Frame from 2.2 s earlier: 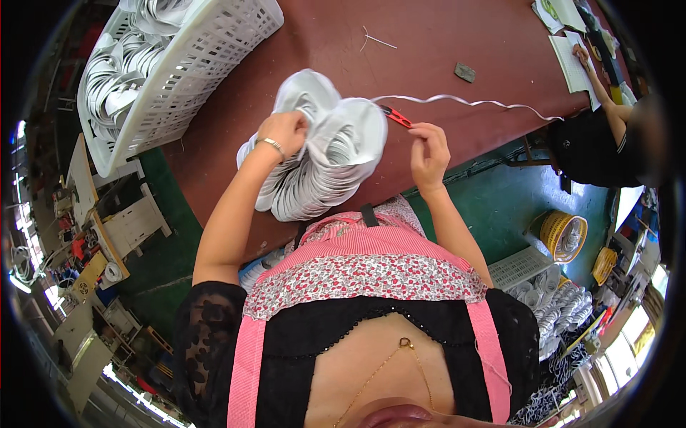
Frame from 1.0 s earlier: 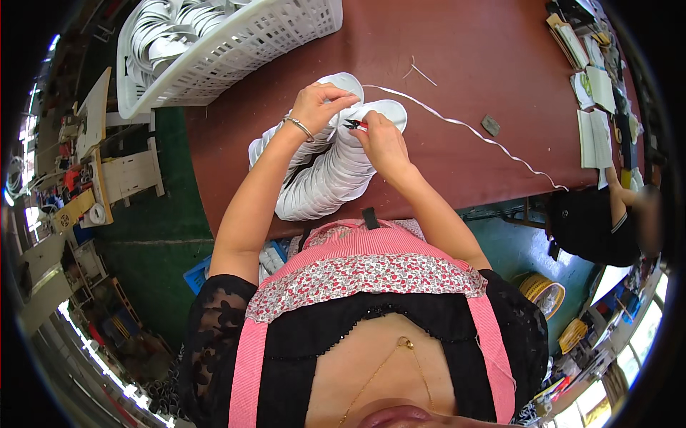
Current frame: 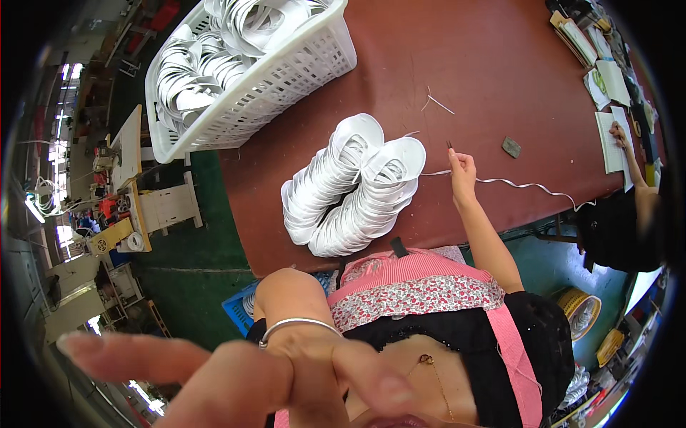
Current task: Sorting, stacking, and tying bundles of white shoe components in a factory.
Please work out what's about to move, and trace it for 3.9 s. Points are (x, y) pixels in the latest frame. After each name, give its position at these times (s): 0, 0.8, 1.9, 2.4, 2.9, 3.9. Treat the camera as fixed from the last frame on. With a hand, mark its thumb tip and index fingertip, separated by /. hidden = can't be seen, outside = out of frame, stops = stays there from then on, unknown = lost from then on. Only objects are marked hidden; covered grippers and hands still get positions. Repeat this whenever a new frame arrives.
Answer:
tied double bundle of white shoe uppers: (349, 187) (349, 187) (347, 194) (358, 229) (364, 216) (410, 341)
long white ribbon: (504, 181) (508, 182) (462, 184) stops
left hand: outside outside/(150, 427) (313, 237)/(317, 238) (310, 244)/(312, 250) (372, 297)/(373, 296) (445, 344)/(443, 342)
right hand: (451, 151)/(452, 155) (454, 157)/(457, 161) (379, 165)/(367, 172) (402, 218)/(395, 219) (402, 198)/(392, 200) (410, 341)/(409, 331)

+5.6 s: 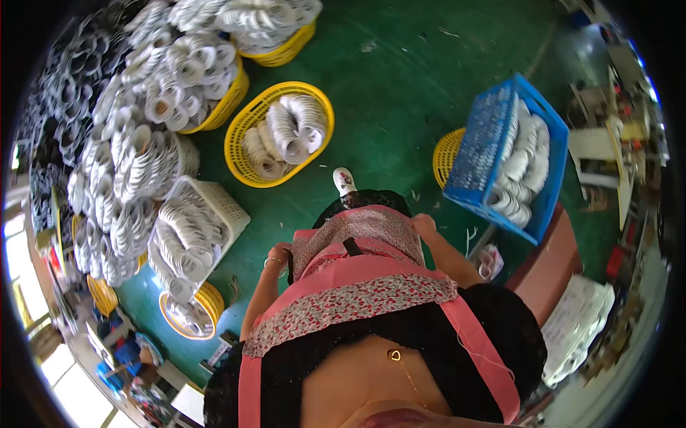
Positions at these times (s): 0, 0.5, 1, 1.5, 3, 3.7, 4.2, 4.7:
loose stack of white shoe uppers: hidden hidden hidden (595, 323) (595, 323) (593, 323) (609, 325) (580, 330)
left hand: (285, 246)/(289, 245) (325, 206)/(322, 207) (456, 206)/(458, 204) (494, 220)/(493, 217) (602, 311)/(605, 308) (598, 314)/(597, 314) (619, 309)/(621, 310) (589, 310)/(589, 306)
right hand: (408, 219)/(411, 222) (429, 279)/(427, 282) (488, 287)/(487, 287) (469, 293)/(465, 292) (580, 332)/(577, 335) (584, 326)/(582, 339) (589, 323)/(595, 334) (542, 352)/(558, 353)

